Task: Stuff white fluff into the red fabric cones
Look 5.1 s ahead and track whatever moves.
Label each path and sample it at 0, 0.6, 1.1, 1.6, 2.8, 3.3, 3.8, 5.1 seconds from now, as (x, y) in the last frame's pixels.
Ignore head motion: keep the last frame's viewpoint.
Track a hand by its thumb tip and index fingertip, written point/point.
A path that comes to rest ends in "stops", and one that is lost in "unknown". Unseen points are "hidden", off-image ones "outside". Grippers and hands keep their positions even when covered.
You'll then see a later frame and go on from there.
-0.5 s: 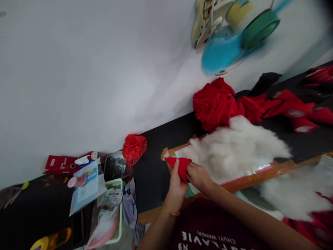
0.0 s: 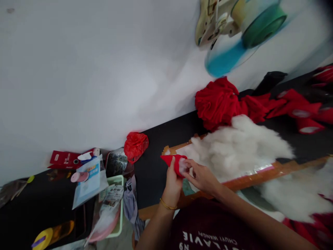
stuffed red fabric cone: (176, 163) (168, 159) (177, 158) (181, 162) (173, 151) (173, 141) (179, 154) (175, 165)
left hand: (176, 157)/(180, 159) (163, 157)/(168, 155) (175, 158)/(180, 158) (180, 161)/(184, 158) (169, 160)/(167, 154) (176, 145)/(179, 142) (170, 150)/(171, 147) (177, 166)/(172, 155)
right hand: (185, 173)/(184, 164) (201, 156)/(199, 153) (179, 166)/(180, 167) (190, 167)/(189, 167) (198, 170)/(196, 172) (204, 173)/(200, 174) (190, 155)/(188, 156) (182, 173)/(177, 170)

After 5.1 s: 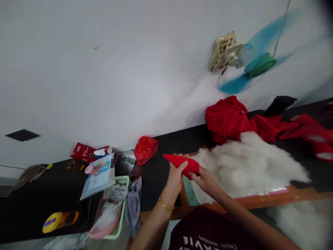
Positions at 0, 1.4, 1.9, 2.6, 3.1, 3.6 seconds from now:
stuffed red fabric cone: (184, 165) (175, 170) (172, 174) (180, 171) (176, 173) (182, 177)
left hand: (186, 165)/(182, 156) (161, 208)/(161, 214) (169, 166)/(165, 160) (182, 167)/(180, 165) (172, 164)/(175, 164) (188, 175)/(189, 174)
right hand: (190, 173)/(186, 170) (181, 173)/(178, 174) (175, 178)/(174, 179) (178, 189)/(177, 188) (178, 185)/(177, 181) (181, 194)/(180, 192)

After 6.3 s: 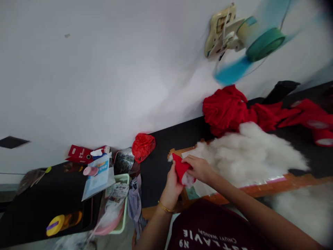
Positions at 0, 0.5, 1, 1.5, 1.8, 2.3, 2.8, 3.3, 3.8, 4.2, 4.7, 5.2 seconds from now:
stuffed red fabric cone: (182, 169) (184, 165) (187, 166) (189, 169) (186, 167) (185, 161) (185, 163) (187, 165) (183, 160) (180, 162) (185, 161) (180, 161)
left hand: (177, 159)/(181, 160) (182, 169)/(180, 163) (182, 166)/(181, 163) (185, 167)/(186, 169) (180, 166)/(181, 165) (187, 168)/(179, 156) (188, 164)/(182, 159) (185, 167)/(184, 162) (170, 159)/(177, 159) (173, 153)/(177, 152) (189, 161)/(185, 155) (178, 156)/(180, 157)
right hand: (188, 167)/(181, 162) (190, 164)/(182, 156) (192, 161)/(187, 155) (190, 163)/(188, 163) (190, 161)/(185, 157) (194, 160)/(188, 156) (191, 164)/(189, 159) (192, 162)/(191, 160) (194, 161)/(188, 158) (198, 170)/(192, 166) (190, 178)/(184, 173) (190, 177)/(181, 172)

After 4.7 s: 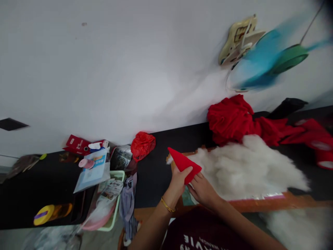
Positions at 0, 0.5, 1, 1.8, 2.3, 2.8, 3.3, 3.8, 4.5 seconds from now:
stuffed red fabric cone: (185, 165) (180, 165) (200, 181) outside hidden hidden hidden hidden hidden
small tuft of white fluff: (169, 160) (169, 160) (169, 160) (169, 160) (169, 160) (171, 158) (183, 170) hidden hidden
left hand: (191, 166)/(186, 159) (179, 159)/(181, 161) (207, 189)/(207, 176) (199, 194)/(196, 189) (183, 179)/(182, 176) (171, 161)/(172, 157) (185, 171)/(185, 167) (186, 182)/(186, 178) (181, 189)/(183, 186)
right hand: (189, 183)/(183, 178) (189, 183)/(180, 177) (202, 175)/(200, 174) outside unknown

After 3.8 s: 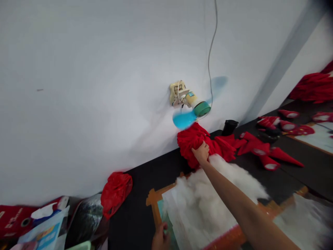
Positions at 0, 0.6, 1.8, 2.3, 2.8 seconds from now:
bunch of flat red fabric cones: hidden (159, 178) (150, 180) stops
flat red fabric cone: hidden hidden (146, 204) outside (153, 248)
left hand: (169, 232)/(170, 225) (165, 246)/(167, 240) (145, 213)/(139, 205) (146, 242)/(147, 246) (146, 239)/(146, 240)
right hand: (191, 148)/(202, 142) (160, 175)/(158, 172) (148, 192)/(148, 190) (164, 240)/(159, 231) unknown

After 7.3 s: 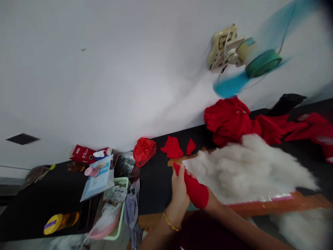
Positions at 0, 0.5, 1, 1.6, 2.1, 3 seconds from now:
flat red fabric cone: (194, 189) (195, 193) (185, 187) (178, 175) (176, 174) (176, 174)
wad of white fluff: hidden hidden hidden (203, 158) (195, 163) (193, 163)
left hand: (184, 164)/(183, 170) (185, 171)/(188, 180) (176, 168)/(178, 173) (186, 174)/(181, 170) (197, 170)/(194, 168) (192, 165)/(191, 166)
right hand: (186, 188)/(180, 177) (186, 193)/(180, 186) (188, 199)/(181, 195) (206, 169)/(205, 163) (203, 171)/(198, 165) (202, 157)/(201, 159)

